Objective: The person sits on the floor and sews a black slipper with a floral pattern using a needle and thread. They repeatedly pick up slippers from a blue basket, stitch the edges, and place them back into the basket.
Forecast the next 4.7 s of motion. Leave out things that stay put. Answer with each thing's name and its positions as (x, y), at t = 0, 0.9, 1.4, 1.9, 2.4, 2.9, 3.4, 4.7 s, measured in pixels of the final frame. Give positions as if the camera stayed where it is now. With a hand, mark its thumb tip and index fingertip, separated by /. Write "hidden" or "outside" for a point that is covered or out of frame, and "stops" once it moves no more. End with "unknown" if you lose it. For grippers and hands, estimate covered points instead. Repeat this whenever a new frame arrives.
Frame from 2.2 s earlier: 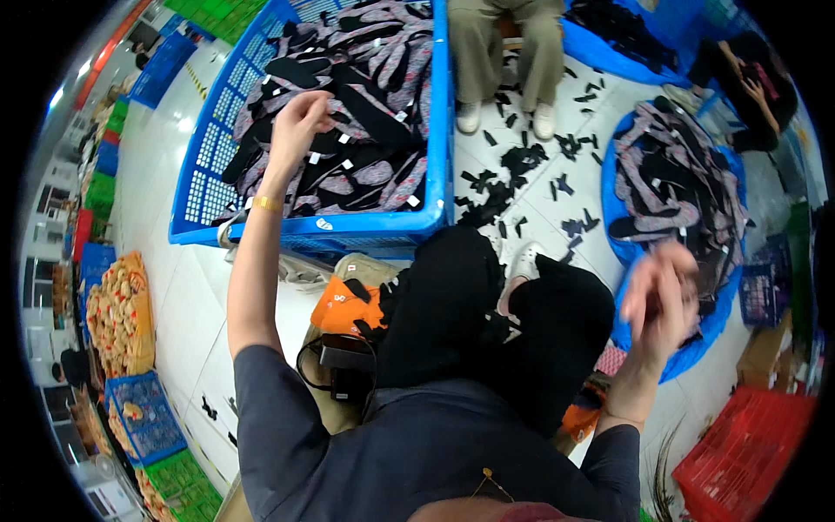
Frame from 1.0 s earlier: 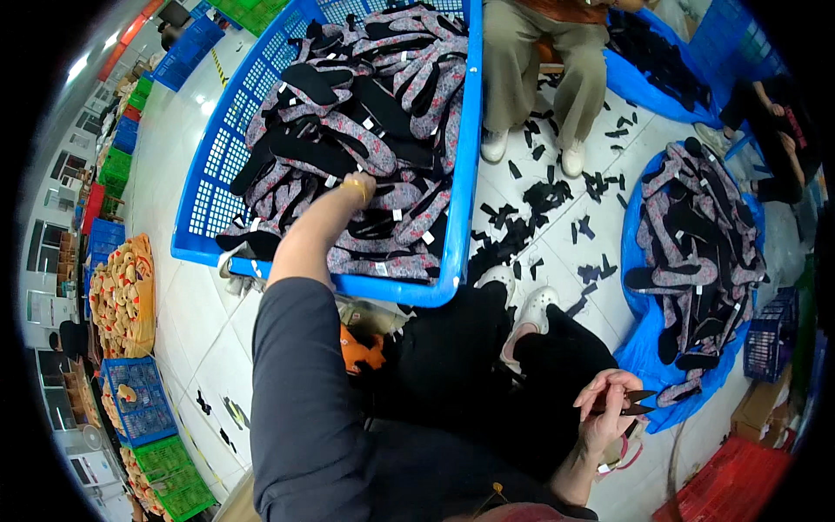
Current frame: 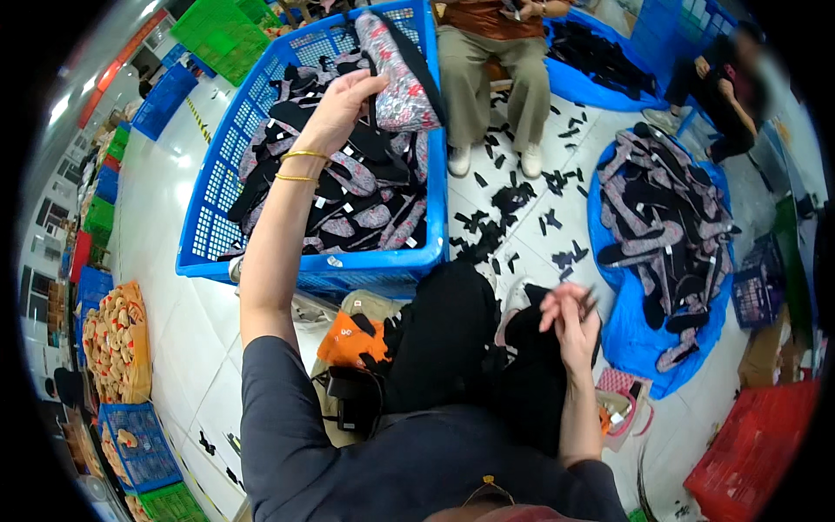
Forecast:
dark thread snips: (586, 307) (582, 378) (573, 349) (565, 351) (555, 336) (543, 342) (542, 350) (549, 333)
floral slipper with black sole: (398, 76) (519, 356) (507, 351) stops
black fabric strip: hidden (543, 364) (523, 356) (514, 345) (536, 299) (538, 294) hidden (534, 306)
left hand: (382, 87)/(388, 90) (538, 357)/(572, 331) (521, 352)/(549, 329) (509, 328)/(530, 329) (534, 319)/(539, 307) (539, 310)/(528, 316) (518, 339)/(542, 315) (534, 325)/(543, 317)
right hand: (568, 298)/(557, 287) (550, 371)/(567, 341) (536, 355)/(543, 329) (544, 355)/(561, 333) (547, 348)/(558, 326) (531, 351)/(549, 333) (532, 361)/(551, 338) (537, 342)/(550, 323)

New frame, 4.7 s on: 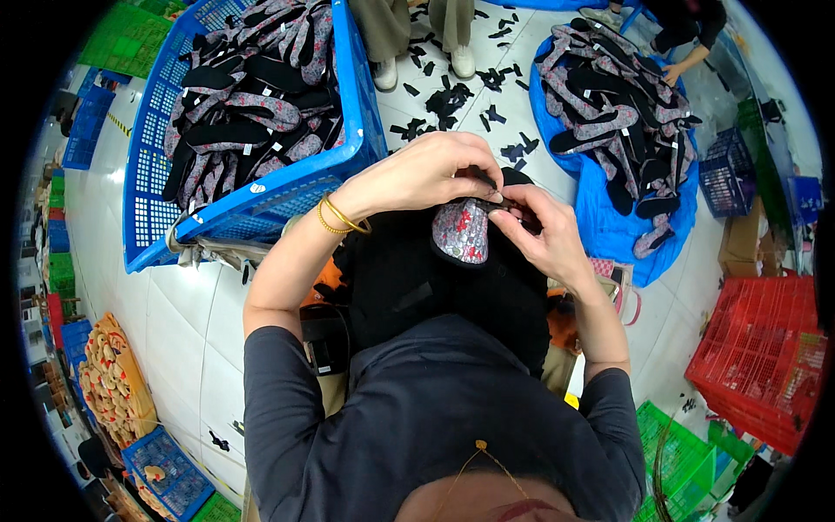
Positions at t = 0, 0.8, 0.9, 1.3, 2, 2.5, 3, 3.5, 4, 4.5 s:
dark thread snips: (506, 206) (510, 202) (519, 196) (535, 241) (484, 244) (524, 182) (528, 157) (557, 155) (581, 154) (568, 150)
floral slipper with black sole: (461, 230) (462, 229) (460, 230) (464, 249) (459, 153) (462, 172) (477, 182) (560, 141) hidden hidden
floral slipper with black sole: hidden hidden hidden hidden hidden hidden hidden hidden (307, 48) outside
black fabric strip: (480, 175) (485, 162) (462, 121) hidden hidden hidden hidden hidden hidden hidden
left hand: (485, 195)/(493, 186) (480, 167)/(499, 159) (466, 134)/(474, 122) (470, 250)/(473, 228) (469, 216)/(461, 179) (458, 218)/(455, 173) (468, 234)/(466, 188) (374, 191)/(388, 157) (314, 58)/(298, 47) outside
right hand: (495, 218)/(505, 196) (500, 209)/(508, 202) (510, 210)/(513, 198) (511, 247)/(501, 256) (466, 253)/(490, 198) (520, 192)/(525, 174) (532, 159)/(529, 152) (618, 136)/(607, 129) (553, 146)/(548, 143) (549, 143)/(538, 142)

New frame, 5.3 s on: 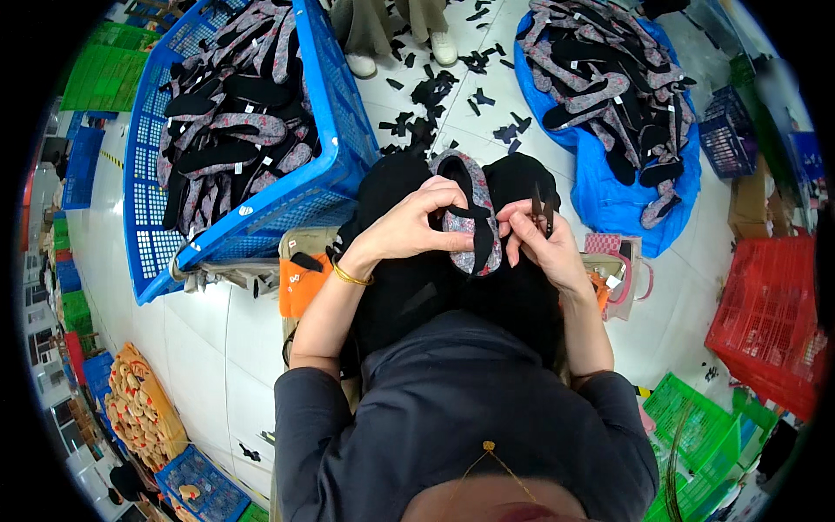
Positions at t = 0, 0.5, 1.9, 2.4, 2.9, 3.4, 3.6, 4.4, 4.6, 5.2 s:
dark thread snips: (541, 215) (508, 214) (519, 250) (508, 268) (491, 242) (488, 246) (534, 211) hidden hidden (505, 180)
floral slipper with black sole: (468, 213) (448, 216) (449, 222) (448, 211) (444, 211) (451, 209) (459, 201) (459, 167) (427, 181) (452, 211)
black fabric strip: (481, 238) (434, 236) hidden hidden hidden hidden hidden hidden hidden hidden
left hand: (469, 245)/(462, 218) (430, 221)/(449, 210) (431, 267)/(423, 215) (418, 185)/(414, 184) (407, 184)/(409, 183) (421, 189)/(420, 186) (429, 207)/(417, 194) (459, 221)/(426, 162) (434, 190)/(423, 157) (438, 215)/(451, 200)
right hand: (516, 215)/(500, 218) (500, 231)/(501, 195) (515, 260)/(514, 242) (494, 272)/(502, 252) (479, 251)/(491, 227) (482, 248)/(493, 228) (534, 208)/(527, 197) (475, 251)/(486, 206) (467, 270)/(470, 235) (493, 191)/(500, 170)

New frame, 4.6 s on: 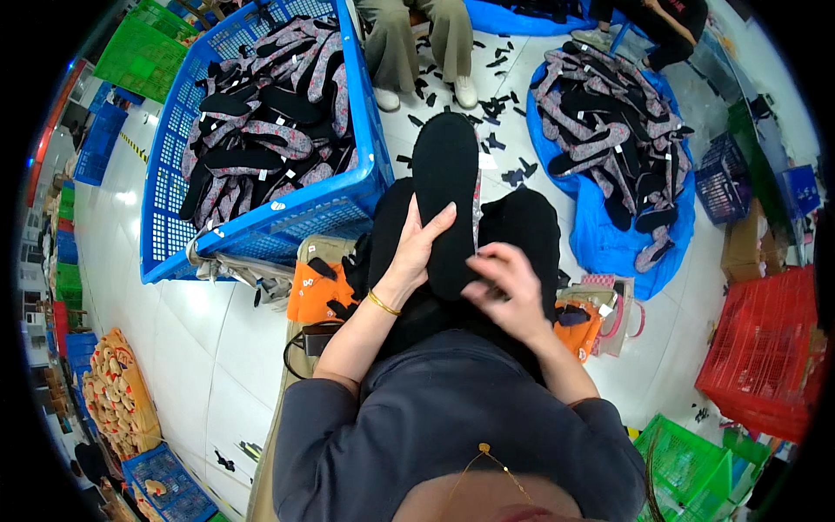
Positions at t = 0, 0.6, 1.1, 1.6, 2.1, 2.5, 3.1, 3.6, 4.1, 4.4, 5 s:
dark thread snips: hidden (514, 207) (550, 180) (556, 157) (561, 138) (548, 159) (501, 226) (492, 227) (483, 228) (495, 230) (514, 231)
floral slipper with black sole: (447, 202) (465, 232) (471, 227) hidden hidden hidden hidden hidden hidden hidden hidden
floral slipper with black sole: (341, 99) (341, 99) (341, 99) (341, 99) (334, 87) (377, 61) (465, 222) (460, 236) (463, 253) (466, 255) (473, 246)
black fabric strip: hidden hidden hidden hidden hidden hidden hidden (444, 229) (451, 222) (451, 222) (490, 226)
left hand: (453, 210)/(445, 183) (454, 234)/(464, 224) (468, 242)/(454, 218) (318, 103)/(314, 98) (332, 93)/(327, 89) (396, 129)/(383, 104) (466, 242)/(466, 224) (434, 229)/(442, 213) (456, 243)/(461, 216) (456, 246)/(455, 228) (478, 237)/(482, 224)
right hand: (474, 284)/(481, 252) (504, 215)/(510, 199) (530, 190)/(534, 172) (605, 129)/(593, 123) (542, 136)/(539, 132) (514, 155)/(516, 130) (481, 225)/(476, 223) (453, 241)/(453, 228) (477, 237)/(483, 227) (481, 238)/(486, 231) (496, 236)/(500, 224)

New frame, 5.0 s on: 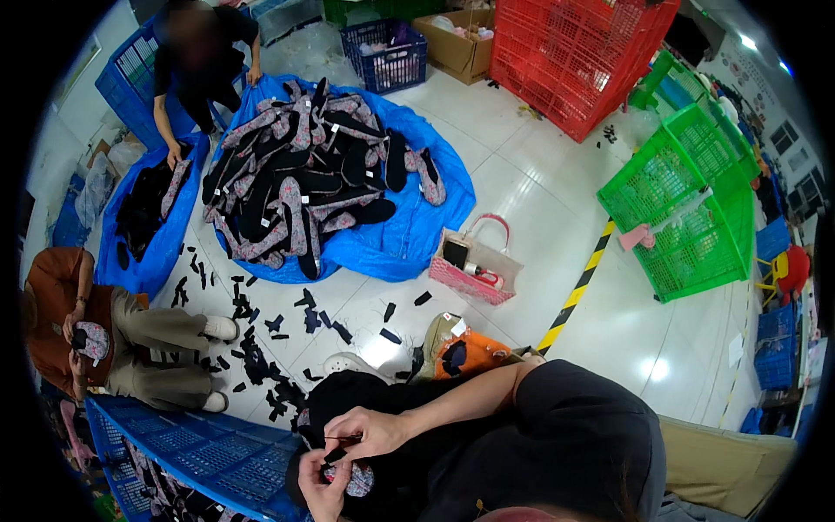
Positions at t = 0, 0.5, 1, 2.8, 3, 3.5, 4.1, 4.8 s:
dark thread snips: (342, 441) (338, 460) (375, 491) (361, 461) (337, 453) (326, 457) (321, 458) (318, 440)
floral slipper with black sole: (350, 475) (354, 473) hidden (335, 465) (333, 470) (339, 477) (340, 475) (334, 459)
black fabric strip: (334, 455) (321, 476) hidden (319, 495) (303, 495) (301, 491) (298, 490) hidden
left hand: (344, 461)/(333, 453) (342, 464)/(331, 455) (339, 465)/(330, 456) (318, 479)/(313, 481) (310, 482)/(307, 478) (313, 482)/(307, 478) (312, 480)/(307, 476) (359, 519)/(345, 512)
right hand: (343, 463)/(332, 455) (339, 479)/(327, 472) (375, 508)/(367, 501) (372, 462)/(354, 462) (351, 459)/(329, 449) (335, 472)/(317, 458) (331, 465)/(318, 451) (343, 467)/(319, 449)

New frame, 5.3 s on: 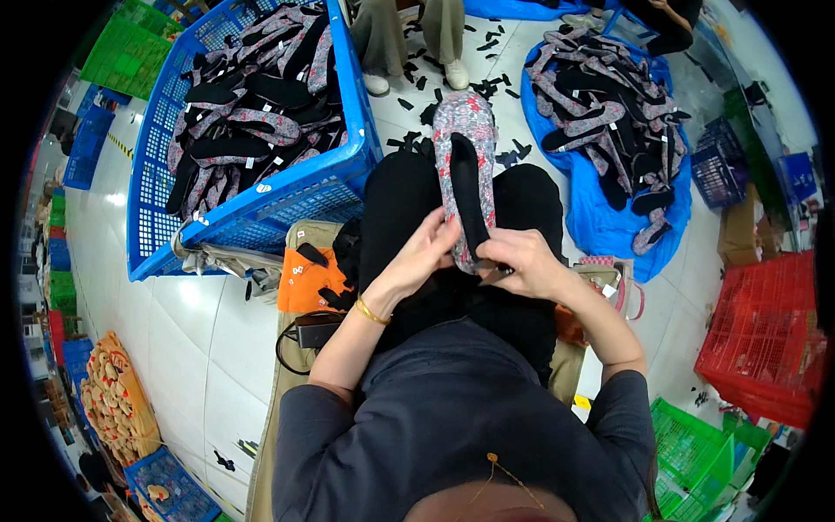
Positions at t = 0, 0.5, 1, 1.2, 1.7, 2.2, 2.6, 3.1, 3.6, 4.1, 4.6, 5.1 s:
dark thread snips: (500, 269) (498, 295) (564, 196) (551, 198) (542, 149) (557, 158) (539, 153) (543, 157) (551, 159) (541, 170) (532, 164) (527, 167)
floral slipper with black sole: (465, 176) (466, 200) (486, 218) (493, 218) (509, 210) (503, 196) (503, 196) (503, 193) (508, 207) (469, 190) (475, 201) (471, 212)
left hand: (455, 221)/(465, 213) (448, 220)/(467, 207) (451, 212)/(487, 221) (485, 230)/(482, 196) (495, 244)/(489, 209) (494, 226)/(482, 190) (491, 229)/(479, 190) (490, 231)/(477, 188) (487, 244)/(487, 210) (470, 194)/(474, 177) (470, 206)/(481, 193) (467, 210)/(486, 209)
right hand: (484, 277)/(485, 259) (479, 292)/(472, 267) (520, 196)/(534, 207) (511, 200)/(520, 192) (525, 152)/(530, 145) (544, 158)/(548, 147) (538, 162)/(546, 154) (541, 163)/(547, 154) (536, 164)/(538, 154) (531, 174)/(535, 162) (520, 170)/(525, 160) (518, 177)/(524, 158)

